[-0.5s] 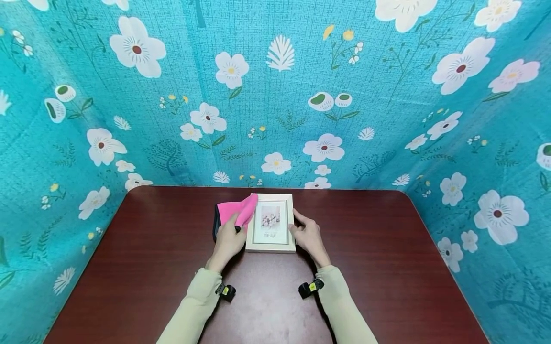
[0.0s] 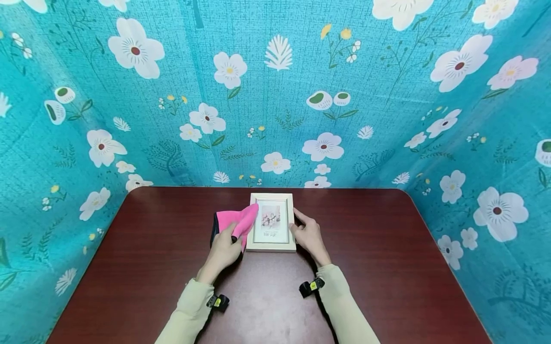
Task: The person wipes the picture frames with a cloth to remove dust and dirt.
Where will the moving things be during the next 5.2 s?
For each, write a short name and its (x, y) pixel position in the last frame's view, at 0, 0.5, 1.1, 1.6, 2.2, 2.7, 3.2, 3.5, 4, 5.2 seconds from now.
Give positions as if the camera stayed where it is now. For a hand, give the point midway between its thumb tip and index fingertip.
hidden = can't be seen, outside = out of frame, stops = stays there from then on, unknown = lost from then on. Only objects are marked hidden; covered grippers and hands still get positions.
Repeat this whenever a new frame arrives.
pink cleaning cloth with black trim: (233, 226) (234, 237) (226, 234) (219, 195) (236, 198) (235, 204) (234, 212) (233, 217) (232, 225) (231, 242)
left hand: (247, 232) (243, 244) (230, 230) (227, 201) (249, 200) (246, 205) (245, 215) (244, 221) (246, 231) (244, 252)

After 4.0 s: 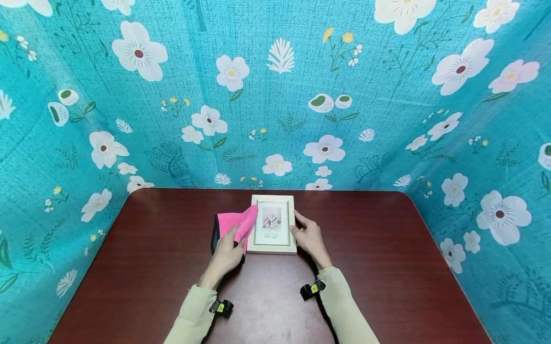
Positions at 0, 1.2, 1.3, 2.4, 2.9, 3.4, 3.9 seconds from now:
pink cleaning cloth with black trim: (233, 227) (232, 244) (231, 244) (243, 195) (246, 203) (245, 212) (243, 225)
left hand: (247, 233) (245, 254) (245, 255) (258, 202) (262, 210) (259, 221) (256, 237)

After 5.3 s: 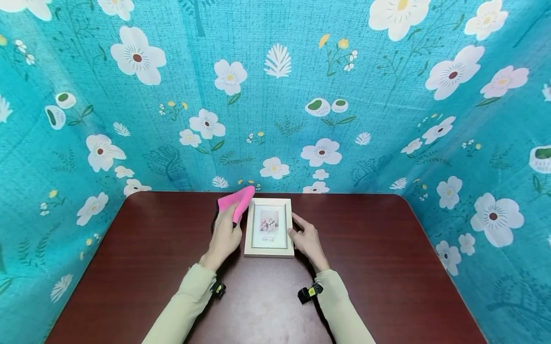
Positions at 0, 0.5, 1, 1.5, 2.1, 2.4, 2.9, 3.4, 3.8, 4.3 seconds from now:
pink cleaning cloth with black trim: (234, 204) (241, 205) (241, 214) (240, 225) (239, 236) (239, 241) (236, 247) (252, 200) (264, 207) (262, 207)
left hand: (245, 210) (258, 212) (258, 220) (255, 235) (253, 249) (252, 254) (251, 256) (262, 206) (285, 217) (285, 218)

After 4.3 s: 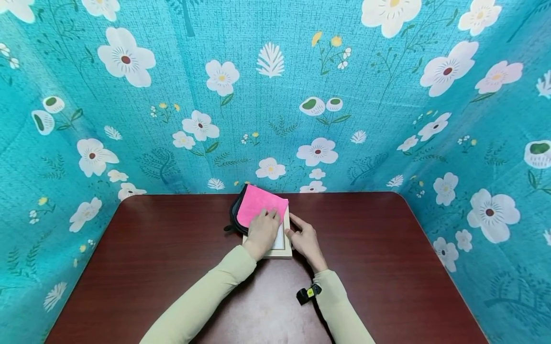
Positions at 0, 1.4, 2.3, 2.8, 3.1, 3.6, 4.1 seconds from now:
pink cleaning cloth with black trim: (259, 208) (249, 211) (259, 216) (256, 217) (249, 219) (244, 218) (244, 222)
left hand: (282, 218) (268, 215) (282, 223) (278, 227) (270, 234) (263, 234) (267, 224)

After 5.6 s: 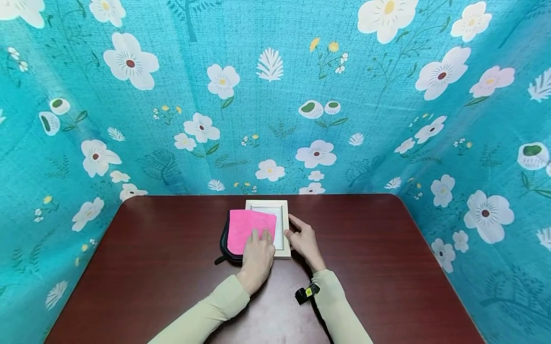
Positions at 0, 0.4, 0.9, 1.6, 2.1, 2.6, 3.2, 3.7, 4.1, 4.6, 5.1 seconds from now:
pink cleaning cloth with black trim: (249, 234) (244, 234) (242, 235) (251, 215) (260, 232) (254, 235) (240, 237) (250, 229) (259, 233) (257, 232) (254, 233)
left hand: (272, 243) (267, 244) (262, 245) (271, 217) (284, 239) (279, 246) (262, 245) (271, 233) (283, 247) (280, 245) (277, 245)

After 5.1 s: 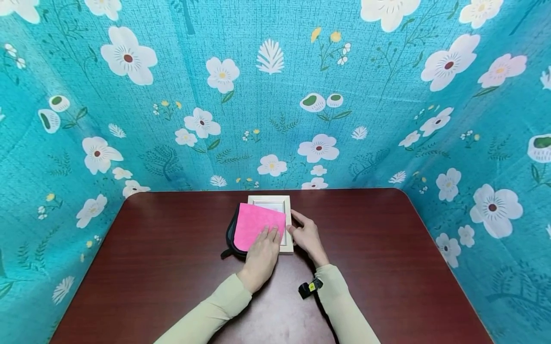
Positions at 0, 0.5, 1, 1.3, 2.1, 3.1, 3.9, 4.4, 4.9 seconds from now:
pink cleaning cloth with black trim: (257, 228) (251, 229) (246, 228) (248, 226) (264, 214) (259, 214) (252, 216) (245, 221) (244, 233)
left hand: (280, 240) (273, 240) (269, 239) (272, 230) (287, 223) (279, 222) (270, 223) (263, 229) (262, 243)

